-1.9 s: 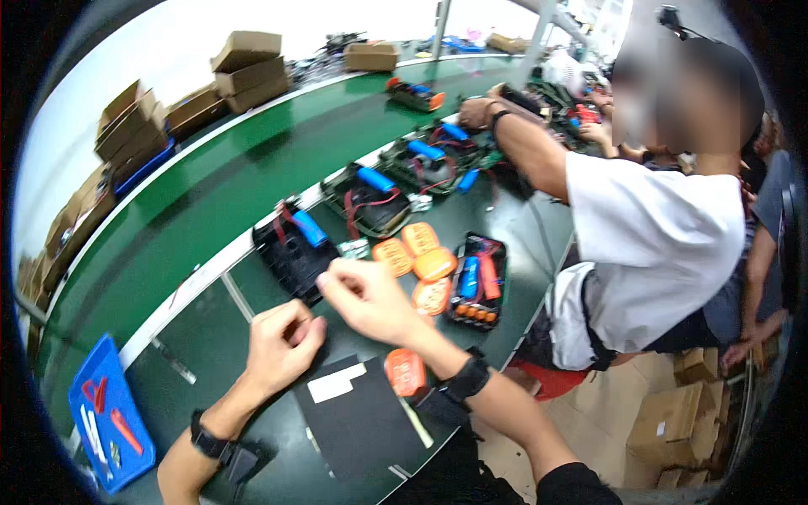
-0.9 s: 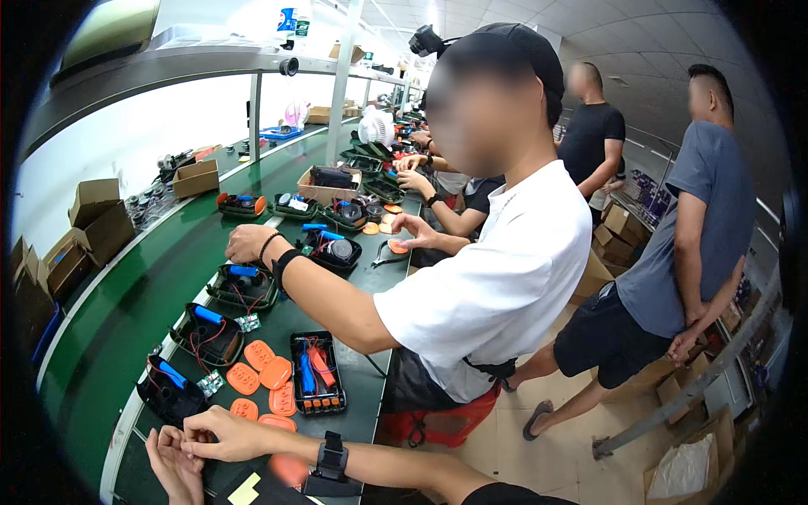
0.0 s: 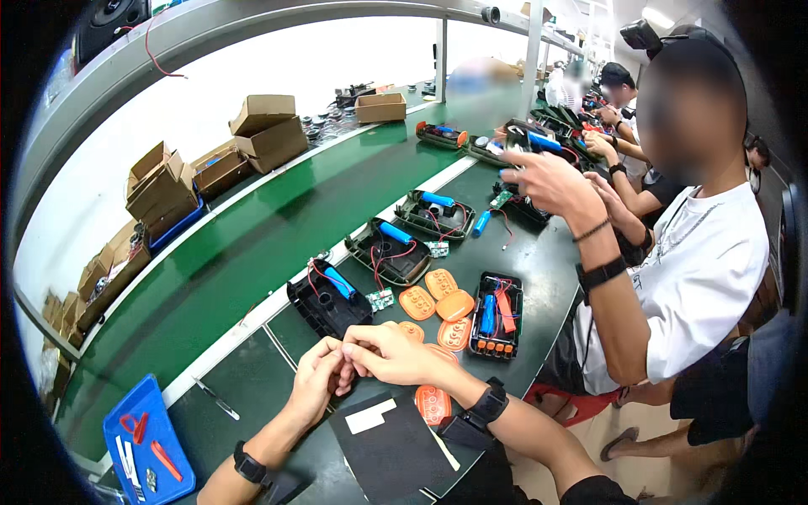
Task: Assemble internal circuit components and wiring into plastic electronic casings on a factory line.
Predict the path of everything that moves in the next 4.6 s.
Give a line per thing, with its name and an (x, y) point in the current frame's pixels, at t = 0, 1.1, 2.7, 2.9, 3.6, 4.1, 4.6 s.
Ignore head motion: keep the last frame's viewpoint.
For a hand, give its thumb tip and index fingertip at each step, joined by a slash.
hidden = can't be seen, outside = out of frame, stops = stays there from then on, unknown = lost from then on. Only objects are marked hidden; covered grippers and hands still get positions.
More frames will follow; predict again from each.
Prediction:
left hand: (339, 347)/(347, 359) (370, 383)/(370, 381) (382, 392)/(377, 392) stops
right hand: (344, 348)/(351, 357) (346, 341)/(368, 367) (498, 372)/(504, 365) (501, 369)/(507, 363) (506, 362)/(513, 355) (497, 371)/(497, 363) (501, 375)/(506, 363)

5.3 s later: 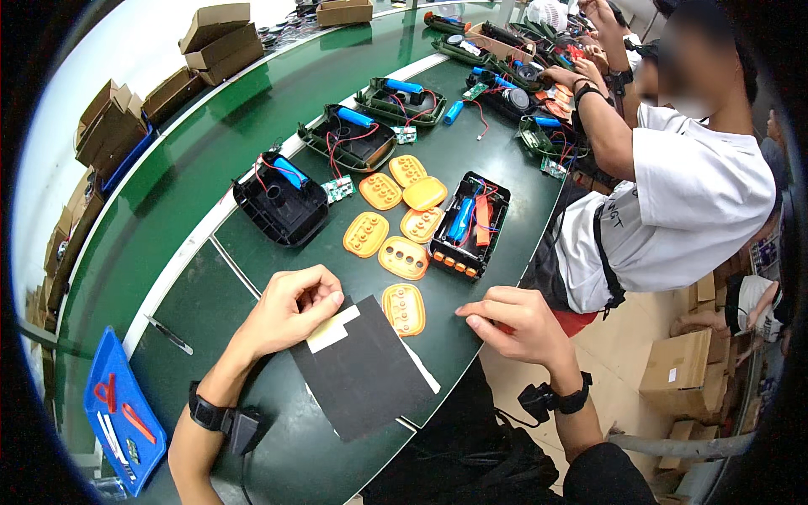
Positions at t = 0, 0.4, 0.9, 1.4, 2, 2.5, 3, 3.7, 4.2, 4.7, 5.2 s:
black casing with orange buttons: (470, 225) (470, 225) (446, 262) (443, 270) (464, 316) (496, 263) (487, 188) (460, 168) stops
left hand: (341, 299)/(334, 300) (342, 299)/(334, 300) (343, 302)/(335, 302) (342, 300)/(335, 301) (350, 298)/(342, 300) (351, 299)/(343, 301) (349, 303)/(341, 304) (347, 306)/(339, 305) (342, 303)/(334, 304) (344, 312)/(335, 309) (411, 96)/(418, 76)
right hand: (479, 312)/(478, 310) (527, 220)/(524, 185) (526, 260)/(511, 231) (484, 301)/(476, 216) (503, 358)/(548, 258) (516, 312)/(563, 238) (501, 222)/(531, 166) (437, 274)/(465, 280) (434, 269)/(453, 276) (431, 269)/(452, 277) (427, 270)/(448, 281)

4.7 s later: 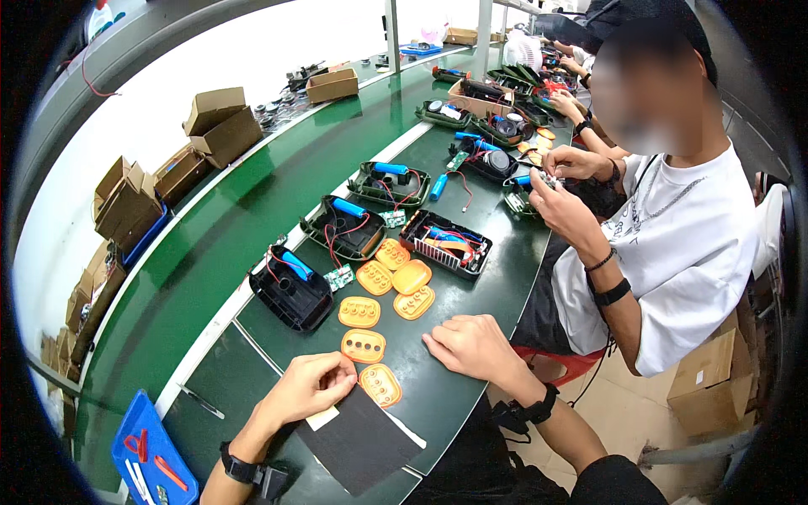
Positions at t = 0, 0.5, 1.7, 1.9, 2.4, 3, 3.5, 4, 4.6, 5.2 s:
black speaker casing with blue battery: (487, 162) (487, 162) (441, 152) (336, 401) (235, 424) (272, 376) stops
black adhesive foam sheet: (357, 439) (357, 439) (357, 439) (357, 439) (290, 485) (328, 445) stops
round speaker driver: (499, 160) (499, 160) (449, 147) (341, 403) (233, 422) (281, 368) stops
left hand: (353, 382)/(346, 380) (394, 180)/(399, 160) (394, 192)/(440, 107) (303, 438)/(336, 332) (244, 457)/(215, 389) (295, 419)/(268, 358) (352, 441)/(339, 411) (355, 436)/(344, 420) (279, 359)/(281, 351) (290, 366)/(286, 349)
right hand: (428, 339)/(447, 344) (424, 340)/(445, 347) (427, 341)/(449, 347) (432, 334)/(454, 340) (343, 479)/(319, 470) (363, 436)/(362, 401) (380, 426)/(372, 407) (381, 438)/(371, 421) (375, 440)/(371, 429) unknown

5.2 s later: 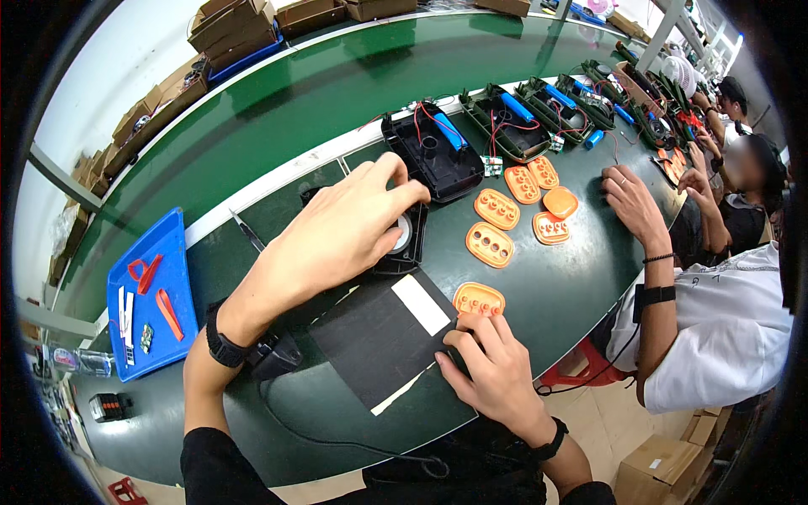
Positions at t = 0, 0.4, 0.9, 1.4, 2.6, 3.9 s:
black speaker casing with blue battery: (385, 244) (385, 244) (354, 240) (365, 235) (389, 268) (401, 289)
black adhesive foam sheet: (382, 340) (383, 340) (384, 340) (400, 328) (381, 383) (381, 383)
green circuit board with wires: (308, 273) (308, 273) (320, 294) (421, 242) (428, 289) (398, 333)
round speaker driver: (398, 234) (398, 234) (382, 233) (354, 197) (382, 223) (419, 245)
left hand: (402, 234)/(407, 213) (383, 192)/(378, 187) (277, 274)/(323, 211) (352, 307)/(339, 266) (380, 302)/(374, 266) (391, 312)/(384, 298)

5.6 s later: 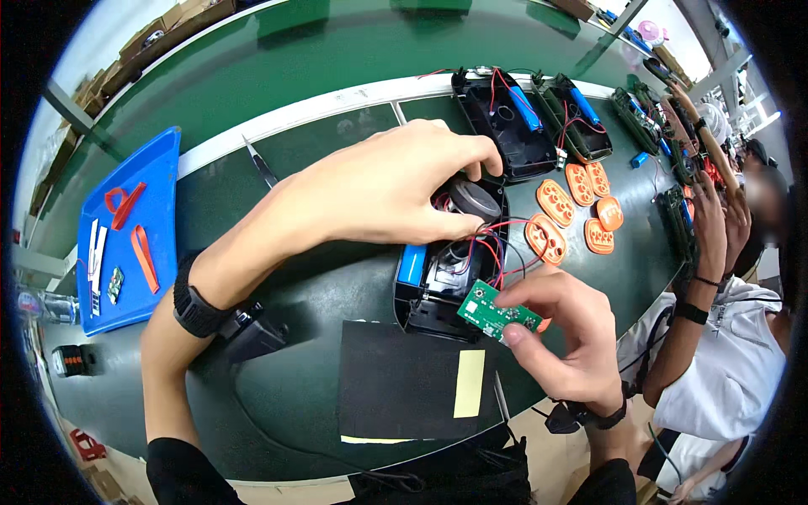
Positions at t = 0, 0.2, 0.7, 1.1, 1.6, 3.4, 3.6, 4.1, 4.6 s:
green circuit board with wires: (500, 314) (500, 310) (466, 320) (482, 343) (460, 332) (459, 319) (450, 319) (460, 304) (459, 301)
round speaker driver: (472, 201) (474, 201) (484, 207) (490, 220) (471, 202) (463, 201) (460, 204) (451, 210) (460, 204)
left hand: (466, 223)/(479, 179) (470, 223)/(481, 177) (491, 226)/(488, 185) (476, 231)/(483, 202) (408, 272)/(431, 215) (404, 328)/(438, 254) (404, 328)/(436, 250) (412, 319)/(429, 233) (411, 312)/(436, 233)
right hand: (506, 329)/(501, 299) (506, 326)/(503, 301) (474, 339)/(468, 318) (486, 356)/(483, 332) (475, 344)/(464, 305) (476, 331)/(472, 293) (487, 328)/(464, 283) (490, 311)/(480, 258) (490, 315)/(479, 262)

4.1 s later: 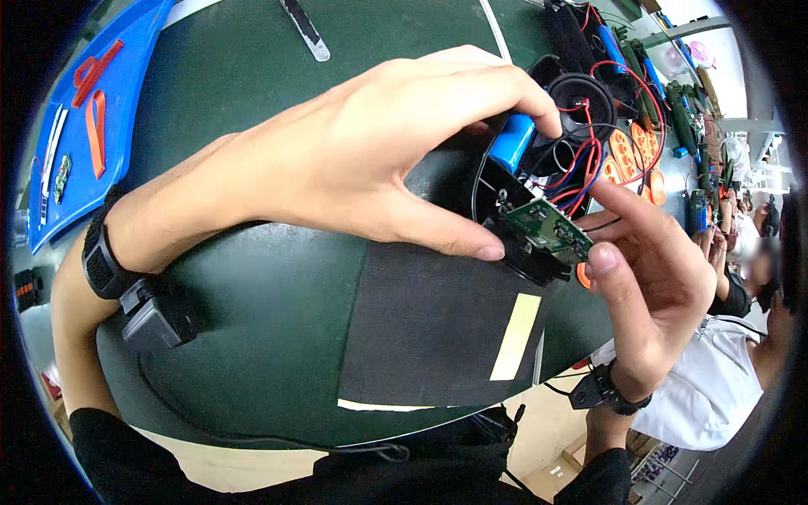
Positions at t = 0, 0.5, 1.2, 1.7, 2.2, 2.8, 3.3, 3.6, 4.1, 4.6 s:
green circuit board with wires: (552, 231) (554, 227) (575, 230) (553, 239) (529, 234) (540, 234) (546, 243) (535, 242) (538, 239) (532, 238)
round speaker driver: (579, 107) (586, 106) (597, 107) (595, 113) stops
left hand: (488, 238)/(552, 124) (477, 229)/(554, 129) (510, 242)/(580, 142) (450, 237)/(548, 143) (451, 233)/(541, 142) (488, 230)/(533, 185) (526, 213)/(546, 194) (530, 195)/(545, 178) stops
right hand: (592, 249)/(590, 179) (592, 254)/(591, 183) (607, 223)/(590, 193) (564, 261)/(586, 225) (563, 272)/(563, 232) (565, 272)/(566, 236) (569, 261)/(579, 240) (563, 270)/(569, 243) (564, 261)/(576, 237) (561, 278)/(565, 237)

